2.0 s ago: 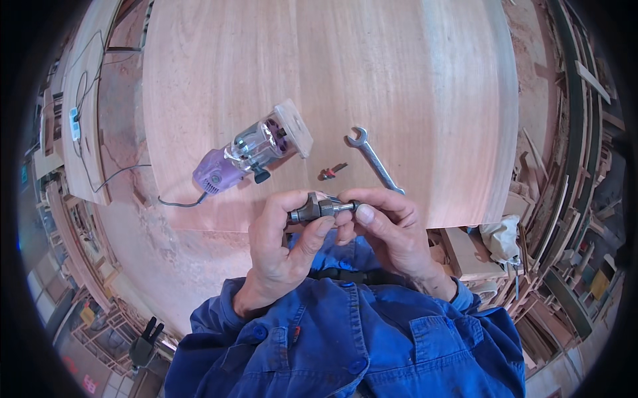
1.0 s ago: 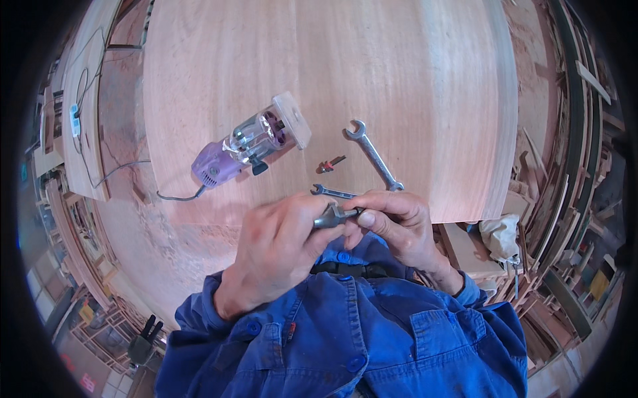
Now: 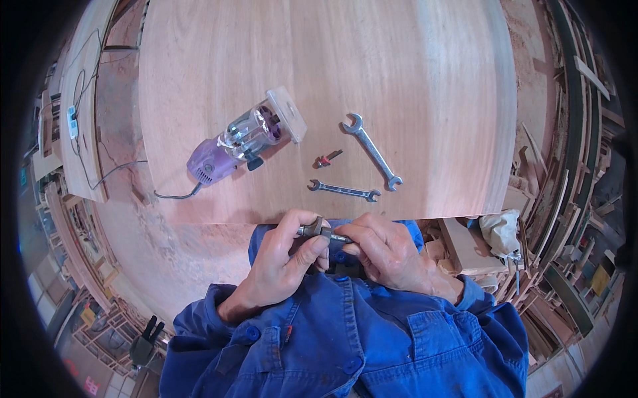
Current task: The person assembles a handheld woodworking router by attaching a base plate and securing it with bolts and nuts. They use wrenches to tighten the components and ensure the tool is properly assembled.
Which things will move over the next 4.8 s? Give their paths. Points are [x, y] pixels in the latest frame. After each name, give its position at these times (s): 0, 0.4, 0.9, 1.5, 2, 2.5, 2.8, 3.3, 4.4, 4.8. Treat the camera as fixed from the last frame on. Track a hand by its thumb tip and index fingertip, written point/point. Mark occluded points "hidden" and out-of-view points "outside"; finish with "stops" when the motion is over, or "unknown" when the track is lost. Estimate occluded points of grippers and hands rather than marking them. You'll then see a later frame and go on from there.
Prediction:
steel router bit with bearing: [320, 231] [317, 229] [318, 223] [318, 216] [317, 211] [316, 209] [316, 209] [312, 207] [333, 186] [336, 191]
large silver open-end wrench: [372, 151] [372, 151] [372, 151] [372, 151] [372, 151] [372, 151] [372, 151] [372, 151] [345, 216] [345, 218]
left hand: [325, 242]/[322, 230] [325, 242]/[319, 226] [325, 234]/[314, 214] [311, 214]/[323, 215] [320, 219]/[323, 213] [322, 219]/[318, 207] [318, 219]/[317, 208] [298, 200]/[318, 201] [316, 187]/[337, 186] [317, 186]/[338, 192]
right hand: [344, 250]/[341, 231] [339, 245]/[341, 239] [344, 231]/[334, 239] [337, 242]/[336, 215] [345, 231]/[352, 226] [339, 228]/[347, 226] [337, 235]/[335, 216] [362, 194]/[368, 168] [356, 228]/[361, 235] [353, 233]/[362, 242]

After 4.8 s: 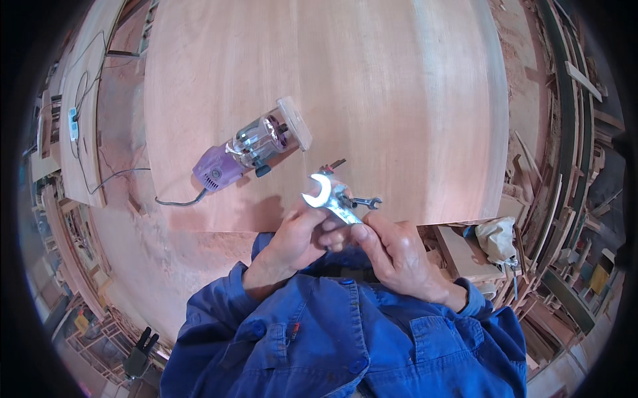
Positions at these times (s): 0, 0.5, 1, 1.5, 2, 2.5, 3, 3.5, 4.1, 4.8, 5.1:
steel router bit with bearing: [341, 196] [334, 204] [337, 200] [331, 204] [326, 198] [322, 193] [324, 197] [325, 196] [324, 195] [327, 190] [329, 191]
large silver open-end wrench: [352, 219] [364, 216] [358, 234] [400, 222] [359, 217] [364, 232] [400, 220] [393, 209] [400, 167] [384, 190] [358, 211]
left hand: [323, 191]/[343, 197] [318, 191]/[336, 203] [317, 191]/[342, 196] [313, 194]/[337, 204] [312, 193]/[331, 202] [307, 187]/[326, 201] [308, 189]/[328, 199] [309, 189]/[324, 203] [304, 186]/[332, 199] [306, 183]/[330, 188] [311, 188]/[330, 196]
right hand: [359, 233]/[368, 242] [365, 232]/[376, 240] [357, 244]/[366, 249] [391, 232]/[386, 238] [371, 227]/[374, 235] [360, 241]/[368, 243] [368, 220]/[375, 224] [377, 220]/[377, 225] [395, 175]/[401, 175] [393, 195]/[386, 201] [382, 215]/[377, 230]

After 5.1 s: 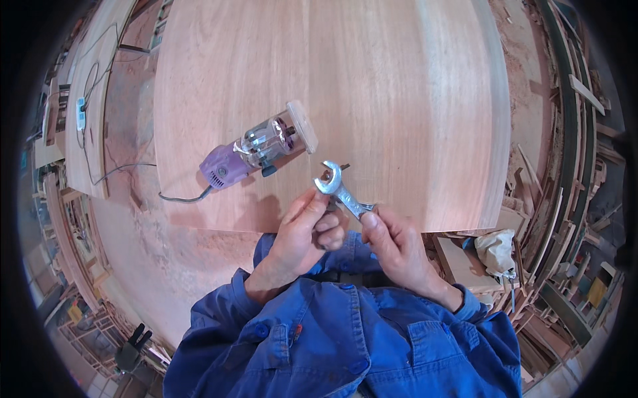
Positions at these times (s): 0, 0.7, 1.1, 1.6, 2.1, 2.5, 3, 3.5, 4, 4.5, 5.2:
steel router bit with bearing: [333, 192] [337, 195] [339, 198] [340, 206] [339, 207] [337, 214] [342, 218] [334, 211] [335, 233] [333, 232] [342, 226]
large silver open-end wrench: [361, 213] [403, 204] [404, 171] [396, 167] stops
left hand: [316, 189]/[334, 198] [318, 190]/[340, 203] [319, 188]/[343, 206] [327, 198]/[343, 204] [327, 203]/[338, 201] [340, 225]/[336, 206] [348, 231]/[342, 205] [343, 223]/[337, 201] [328, 226]/[338, 236] [323, 222]/[338, 228] [332, 231]/[333, 213]
right hand: [384, 217]/[378, 233] [386, 217]/[381, 228] [398, 179]/[404, 182] [355, 224]/[354, 195] [357, 220]/[355, 200] [359, 223]/[354, 205] [363, 223]/[349, 205] [359, 221]/[349, 202] [351, 249]/[359, 236] [347, 243]/[356, 234] [347, 239]/[332, 203]

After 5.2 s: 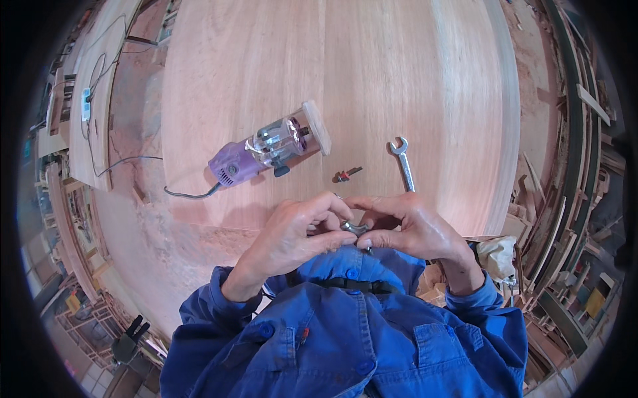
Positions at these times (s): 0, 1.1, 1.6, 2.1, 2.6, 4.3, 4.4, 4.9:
steel router bit with bearing: [355, 230] [338, 122] [336, 127] [338, 128] [336, 131] stops
left hand: [345, 235]/[347, 216] [269, 144]/[261, 131] [268, 142]/[260, 130] [269, 144]/[261, 132] [271, 148]/[265, 135] [307, 149]/[304, 127] [309, 149]/[306, 123] [311, 147]/[305, 121]
right hand: [360, 243]/[346, 207] [338, 128]/[339, 119] [336, 131]/[337, 122] [333, 128]/[334, 127] [331, 129]/[334, 132] stops

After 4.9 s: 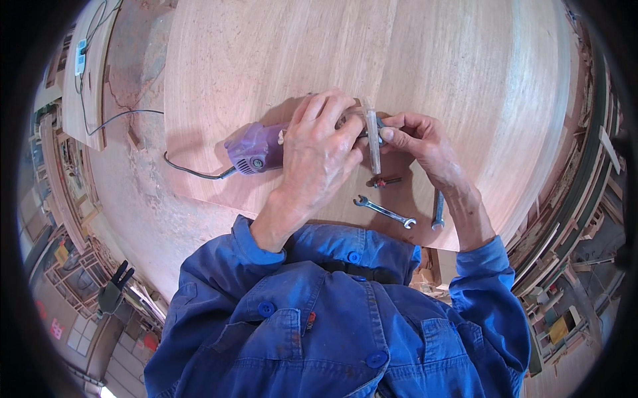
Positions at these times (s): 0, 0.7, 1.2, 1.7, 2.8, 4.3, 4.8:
large silver open-end wrench: [439, 201] [439, 201] [439, 201] [439, 201] [439, 201] [393, 149] [439, 147]
left hand: [355, 147]/[357, 118] [348, 150]/[349, 128] [350, 148]/[353, 122] stops
right hand: [385, 131]/[377, 128] [380, 134]/[372, 130] [381, 135]/[372, 128] [381, 135]/[372, 128] [382, 139]/[376, 131] [392, 158]/[388, 159] [415, 155]/[418, 142]

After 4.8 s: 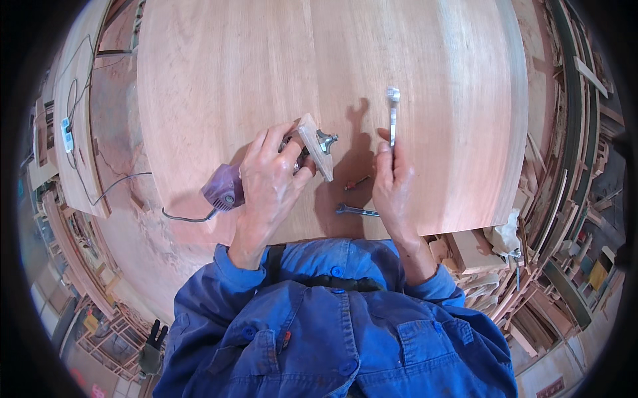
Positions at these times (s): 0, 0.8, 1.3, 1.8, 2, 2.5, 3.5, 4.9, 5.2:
steel router bit with bearing: [322, 144] [317, 147] [311, 153] [314, 156] [316, 155] [323, 149] [331, 147] [345, 143] hidden
large silver open-end wrench: [393, 134] [342, 128] [360, 136] [337, 154] [338, 152] [398, 134] [391, 128] stops
purple trim router with clear base: [270, 169] [275, 167] [274, 163] [274, 166] [272, 168] [271, 168] [266, 172] [264, 175] [256, 176]
right hand: [375, 151]/[376, 137] [329, 147]/[326, 153] [352, 161]/[350, 142] [341, 180]/[342, 148] [341, 175]/[345, 144] [401, 147]/[406, 126] [338, 147]/[333, 143] [344, 141]/[341, 137] [346, 140]/[342, 137]

